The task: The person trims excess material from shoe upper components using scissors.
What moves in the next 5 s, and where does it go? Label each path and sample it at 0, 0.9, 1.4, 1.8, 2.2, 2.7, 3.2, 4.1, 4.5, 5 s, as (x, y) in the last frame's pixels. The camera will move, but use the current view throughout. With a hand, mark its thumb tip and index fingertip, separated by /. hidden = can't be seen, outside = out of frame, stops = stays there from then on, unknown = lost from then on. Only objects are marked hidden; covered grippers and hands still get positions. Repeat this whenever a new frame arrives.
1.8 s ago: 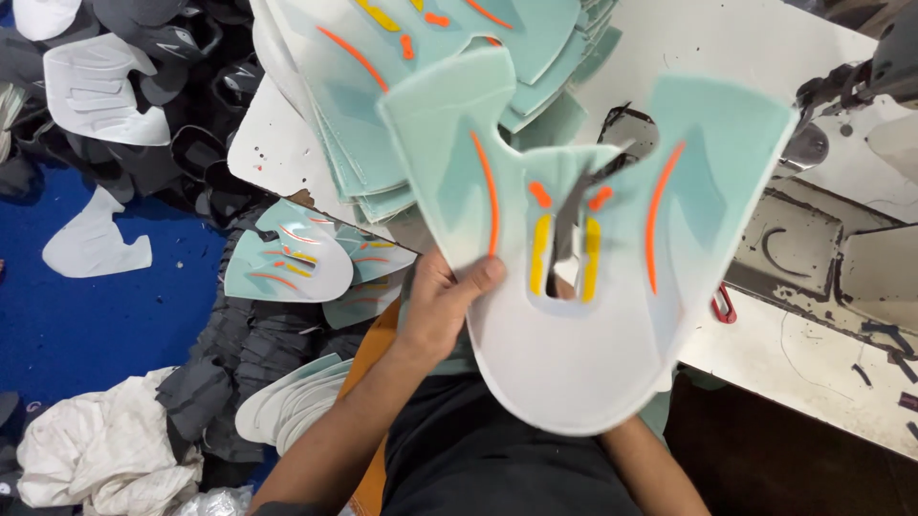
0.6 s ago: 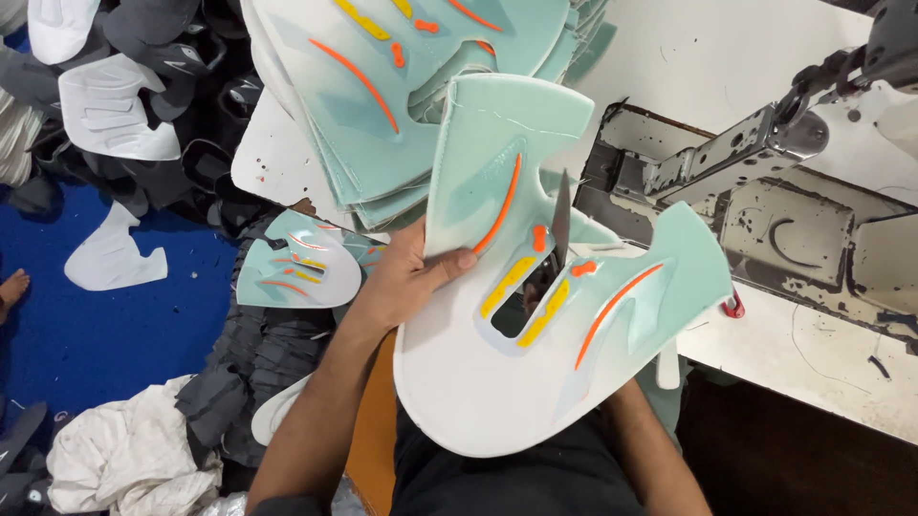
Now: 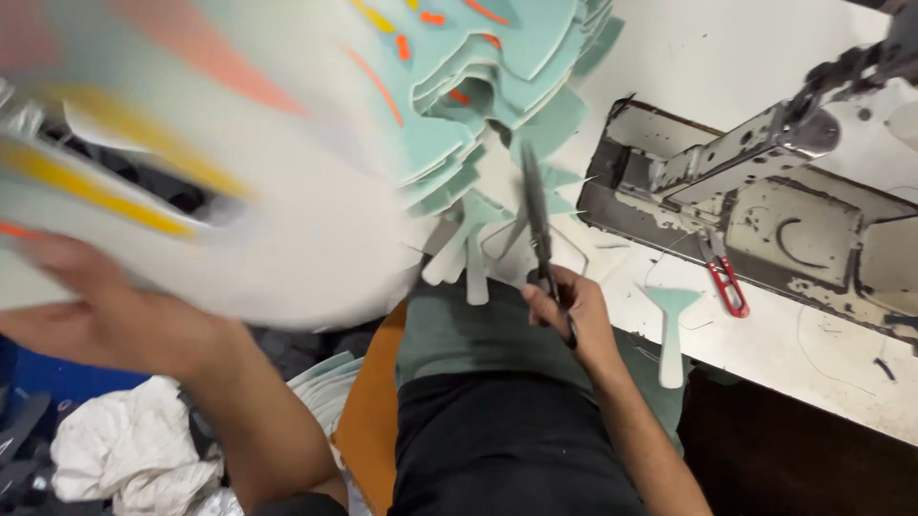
large black-handled scissors: (544, 251) (562, 239) (551, 246) (528, 229) (540, 226) (561, 237) (559, 261) (533, 264) (543, 273) (545, 264)
mint and white shoe upper: (158, 172) (291, 275) stops
mint and white shoe upper: (430, 36) (430, 36) (412, 17) (485, 103) (478, 121) (506, 153) (534, 168) (526, 180) (540, 225) (541, 229)
left hand: (81, 245)/(11, 203) (317, 97)/(225, 60) (379, 92)/(302, 47) (460, 217)/(444, 186) (481, 235)/(466, 204) (483, 237)/(480, 213) (473, 229)/(475, 207) (453, 185)/(423, 143) (475, 224)/(456, 174) (481, 230)/(469, 183)
right hand: (526, 291)/(532, 296) (538, 278)/(540, 291) (537, 292)/(532, 298) (512, 314)/(506, 281) (517, 300)/(523, 286) (531, 303)/(527, 283) (552, 318)/(547, 312) (528, 315)/(530, 320) (523, 323)/(521, 318) (538, 317)/(534, 311)

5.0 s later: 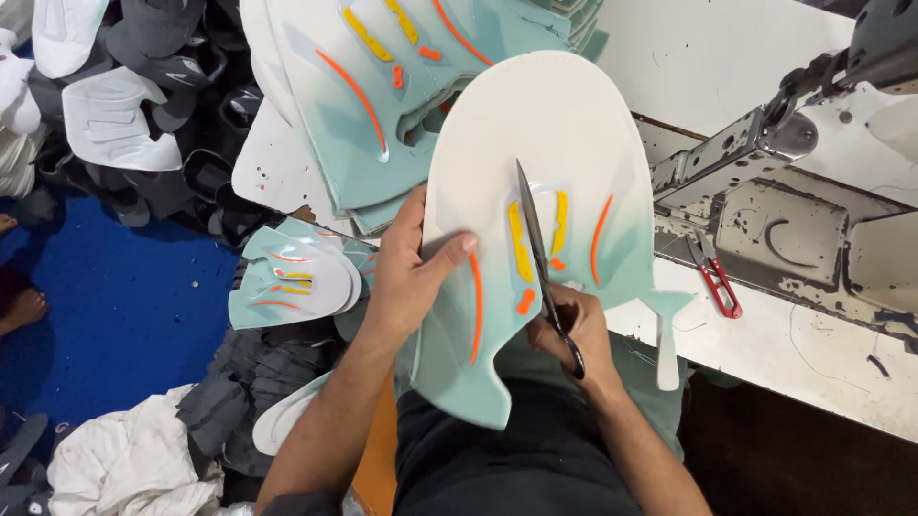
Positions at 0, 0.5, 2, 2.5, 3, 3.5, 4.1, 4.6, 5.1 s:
large black-handled scissors: (541, 272) (531, 228) (528, 218) (525, 220) (529, 216) (537, 234) (542, 236) (541, 238) (559, 249)
mint and white shoe upper: (534, 236) (535, 245) (539, 227) (549, 220) (529, 211) (534, 233) (545, 256) (543, 258) (550, 289)
left hand: (476, 239)/(464, 194) (474, 248)/(464, 208) (457, 269)/(448, 225) (472, 269)/(458, 214) (468, 255)/(457, 223) (467, 244)/(463, 226) (484, 262)/(484, 235) (480, 264)/(483, 242) (487, 268)/(490, 241)
right hand: (534, 325)/(531, 319) (514, 304)/(508, 295) (542, 321)/(538, 292) (520, 314)/(522, 274) (522, 314)/(523, 277) (548, 302)/(545, 276) (531, 301)/(523, 268) (535, 299)/(524, 270) (539, 294)/(530, 271)

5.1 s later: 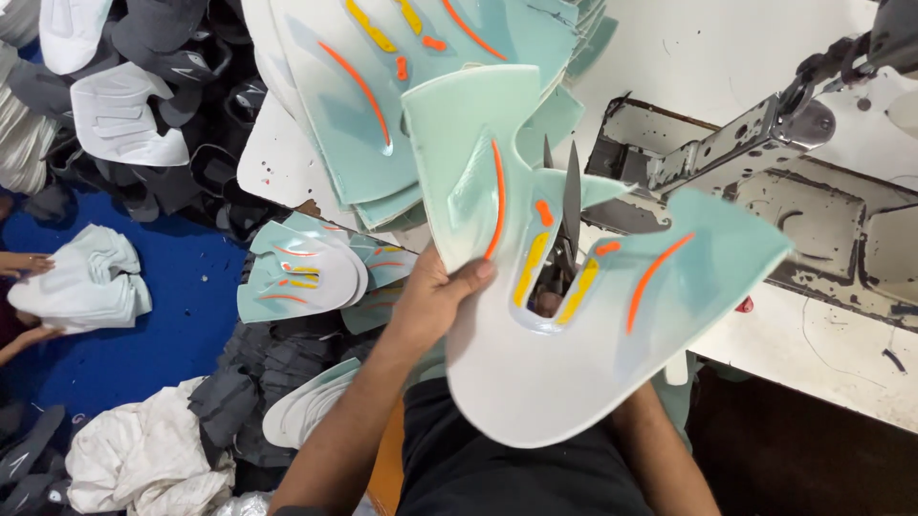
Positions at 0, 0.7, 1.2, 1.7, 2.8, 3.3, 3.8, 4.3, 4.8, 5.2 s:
large black-handled scissors: (564, 244) (557, 238) (553, 233) (554, 237) (540, 253) (535, 237) (545, 230) (560, 262) (568, 275) (558, 275)
mint and white shoe upper: (552, 287) (516, 291) (527, 283) (106, 230) (296, 269) stops
mint and white shoe upper: (390, 36) (390, 36) (390, 36) (390, 36) (350, 19) (452, 127) (480, 143) (506, 159) (538, 179) (538, 182)
left hand: (489, 266)/(493, 238) (463, 254)/(471, 226) (465, 266)/(463, 232) (141, 270)/(126, 275) (345, 123)/(277, 79) (449, 231)/(434, 204) (470, 240)/(465, 219) (482, 250)/(479, 224) (465, 228)/(462, 209) (464, 222)/(462, 194)
right hand: (543, 289)/(534, 266) (543, 286)/(536, 265) (544, 288)/(537, 269) (535, 281)/(536, 293) (527, 300)/(528, 307) (525, 342)/(520, 301) (532, 324)/(537, 306) (542, 311)/(556, 322) (567, 339)/(560, 333) (553, 335)/(557, 332)

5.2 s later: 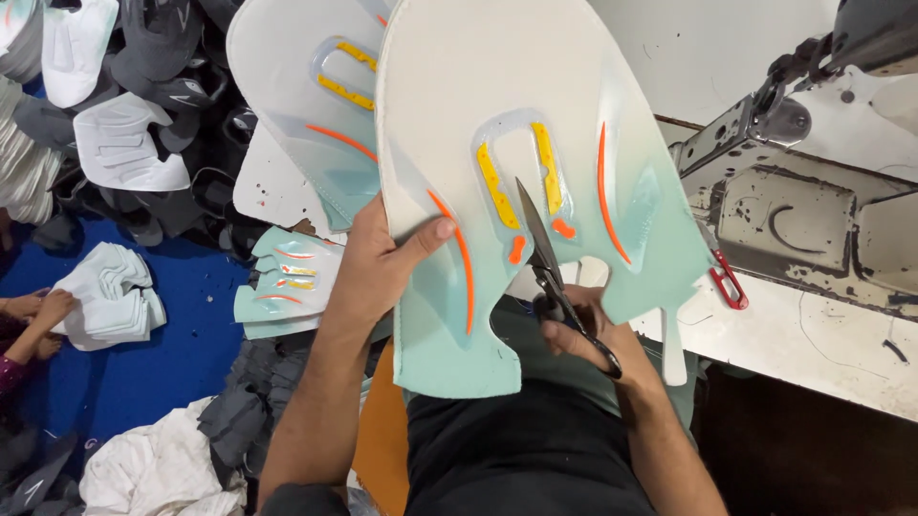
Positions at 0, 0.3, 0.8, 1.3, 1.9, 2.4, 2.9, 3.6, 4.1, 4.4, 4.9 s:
large black-handled scissors: (549, 272) (552, 272) (547, 272) (553, 272) (556, 270) (557, 261) (525, 217) (527, 210) (525, 214) (521, 225) (533, 228)
mint and white shoe upper: (519, 179) (523, 192) (540, 200) (543, 209) (539, 212) (553, 240) (527, 237) (532, 229) (535, 228) (534, 233) (543, 225)
left hand: (450, 223)/(449, 195) (458, 233)/(459, 209) (455, 197)/(431, 147) (470, 218)/(447, 167) (468, 192)/(451, 155) (483, 227)/(471, 184) (440, 223)/(430, 178) (436, 255)/(425, 223) (450, 277)/(437, 245) (432, 258)/(413, 198) (455, 255)/(446, 209)
right hand: (547, 332)/(552, 329) (552, 326)/(549, 323) (533, 326)/(520, 306) (529, 321)/(528, 323) (538, 326)/(530, 318) (533, 320)/(531, 303) (526, 308)/(525, 273) (515, 305)/(512, 287) (517, 321)/(513, 310) (530, 324)/(534, 289) (525, 327)/(523, 291)

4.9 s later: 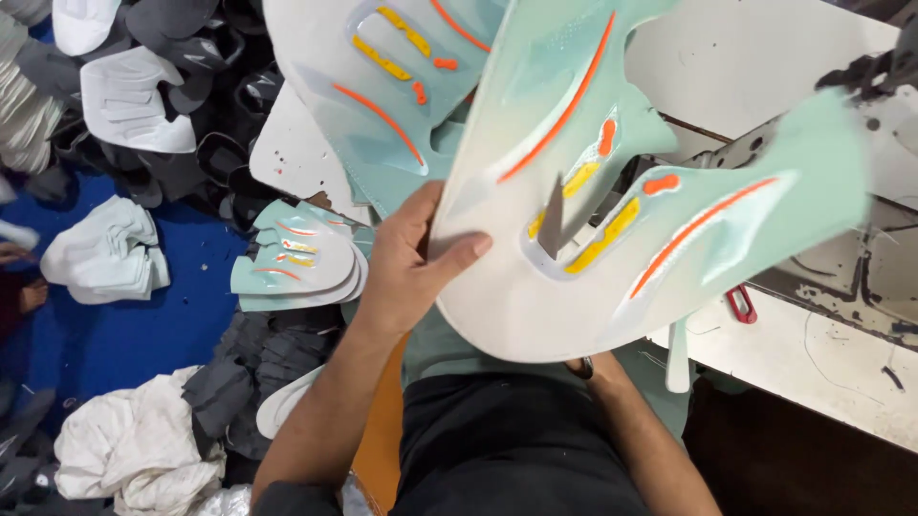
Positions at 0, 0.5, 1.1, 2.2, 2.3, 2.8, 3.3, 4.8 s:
large black-handled scissors: (551, 226) (538, 208) (547, 228) (555, 226) (561, 226) (526, 192) (574, 242) (572, 230)
mint and white shoe upper: (581, 222) (543, 196) (553, 226) (520, 288) (527, 293) (515, 248) (187, 233) (307, 271)
mint and white shoe upper: (392, 49) (392, 49) (392, 49) (392, 49) (392, 49) (392, 49) (392, 49) (525, 127)
left hand: (486, 245)/(479, 196) (467, 218)/(464, 195) (486, 237)/(481, 220) (471, 253)/(477, 222) (476, 256)/(483, 232) (425, 261)/(417, 248) (203, 274)/(180, 279) (485, 207)/(479, 178)
right hand: (534, 325)/(535, 289) (547, 325)/(540, 288) (576, 316)/(552, 282) (536, 295)/(547, 270) (535, 294)/(546, 273) (539, 294)/(543, 295) (551, 283)/(554, 298) (540, 325)/(540, 306)

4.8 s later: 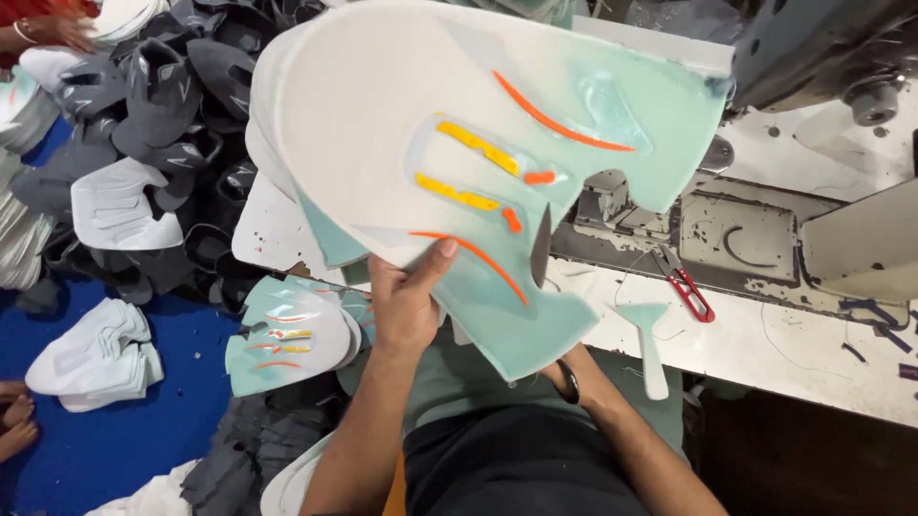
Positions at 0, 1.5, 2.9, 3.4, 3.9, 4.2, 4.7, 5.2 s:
large black-handled scissors: (541, 258) (534, 287) (510, 296) (523, 292) (525, 278) (510, 235) (497, 236) (493, 230)
mint and white shoe upper: (470, 172) (494, 201) (478, 218) (489, 238) (490, 253) (484, 253) (466, 259) (480, 245)
left hand: (446, 246)/(438, 221) (442, 253)/(443, 234) (427, 230)/(399, 202) (445, 252)/(429, 225) (454, 231)/(433, 185) (449, 254)/(431, 215) (414, 248)/(392, 208) (414, 270)/(422, 251)
right hand: (525, 353)/(524, 334) (543, 344)/(537, 337) (506, 350)/(497, 364) (522, 349)/(527, 355) (513, 338)/(504, 308) (517, 342)/(509, 291) (512, 341)/(497, 320) (498, 345)/(486, 350)

